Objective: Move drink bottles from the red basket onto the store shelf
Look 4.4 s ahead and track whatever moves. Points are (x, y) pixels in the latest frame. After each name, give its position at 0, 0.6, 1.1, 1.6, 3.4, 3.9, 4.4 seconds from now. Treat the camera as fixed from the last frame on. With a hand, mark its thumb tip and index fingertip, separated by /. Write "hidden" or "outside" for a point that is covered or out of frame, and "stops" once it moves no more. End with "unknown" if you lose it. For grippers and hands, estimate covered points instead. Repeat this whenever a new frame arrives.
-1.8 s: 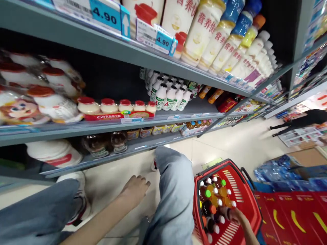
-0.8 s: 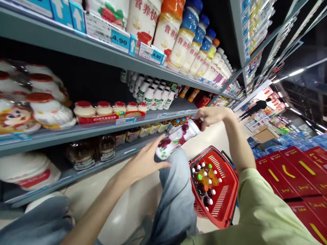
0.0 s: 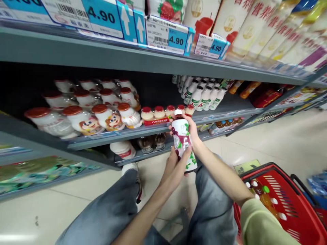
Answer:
grape juice bottle with white and purple label: (183, 142) (184, 148) (187, 148) (188, 149) (188, 157) stops
left hand: (191, 147)/(186, 147) (184, 147)/(184, 150) (191, 151)/(188, 149) unknown
right hand: (182, 112)/(172, 116) (185, 120)/(180, 121) (189, 118)/(182, 118) (184, 121)/(181, 123) (188, 123)/(181, 129) (183, 127)/(179, 130) (183, 123)/(182, 129)

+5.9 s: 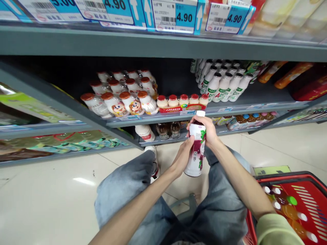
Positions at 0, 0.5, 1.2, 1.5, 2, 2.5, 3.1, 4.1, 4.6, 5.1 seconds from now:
grape juice bottle with white and purple label: (196, 146) (195, 146) (195, 147) (195, 147) (196, 147) (195, 146) (194, 146) (201, 151) (199, 152) (197, 151)
left hand: (194, 135)/(200, 145) (189, 133)/(201, 142) (189, 134)/(201, 141) (189, 134)/(201, 142) (190, 135)/(200, 142) (195, 139)/(197, 141) (202, 153)/(195, 145) (212, 158)/(208, 149) (211, 159)/(207, 150) (209, 159)/(204, 149)
right hand: (194, 116)/(193, 122) (193, 117)/(192, 123) (192, 118)/(191, 124) (192, 118)/(191, 124) (192, 118)/(191, 124) (193, 118)/(193, 123) (191, 118)/(191, 124) (203, 110)/(201, 118) (200, 111)/(198, 119) (199, 110)/(198, 118)

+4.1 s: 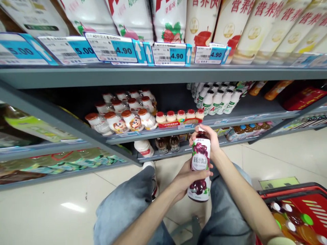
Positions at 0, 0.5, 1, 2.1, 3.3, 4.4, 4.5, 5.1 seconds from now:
grape juice bottle with white and purple label: (200, 165) (198, 166) (197, 165) (197, 170) (202, 165) (201, 172) (201, 172) (196, 159)
left hand: (212, 173)/(208, 163) (211, 173)/(206, 164) (209, 174)/(203, 163) (204, 182)/(205, 170) (214, 169)/(206, 160) (209, 180)/(210, 172) (209, 181)/(211, 172) (206, 167)/(201, 159)
right hand: (199, 125)/(198, 132) (196, 126)/(196, 134) (196, 125)/(196, 132) (195, 128)/(192, 134) (199, 126)/(199, 133) (194, 128)/(191, 132) (194, 128)/(191, 132) (196, 133)/(193, 141)

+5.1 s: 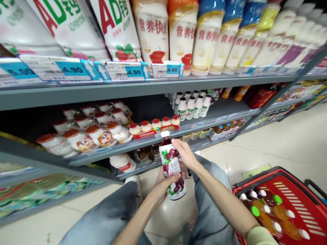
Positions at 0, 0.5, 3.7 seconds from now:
grape juice bottle with white and purple label: (172, 168) (195, 169) (219, 94)
left hand: (182, 174)/(179, 166) (191, 186)/(195, 167) unknown
right hand: (170, 142)/(170, 149) (184, 186)/(188, 170) (216, 102)/(221, 101)

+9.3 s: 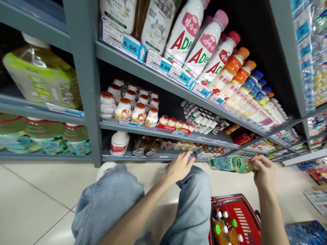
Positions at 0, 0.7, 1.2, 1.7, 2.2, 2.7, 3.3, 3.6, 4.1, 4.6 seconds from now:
tea bottle with turquoise flower label: (232, 164) (178, 147) (185, 148) (184, 151) stops
left hand: (193, 158)/(194, 155) (164, 159)/(166, 161) (172, 160)/(179, 158) (172, 164)/(179, 162) (171, 164)/(177, 163) stops
right hand: (252, 162)/(253, 162) (188, 127)/(182, 130) (193, 128)/(187, 132) (189, 133)/(186, 134) (189, 133)/(187, 134) stops

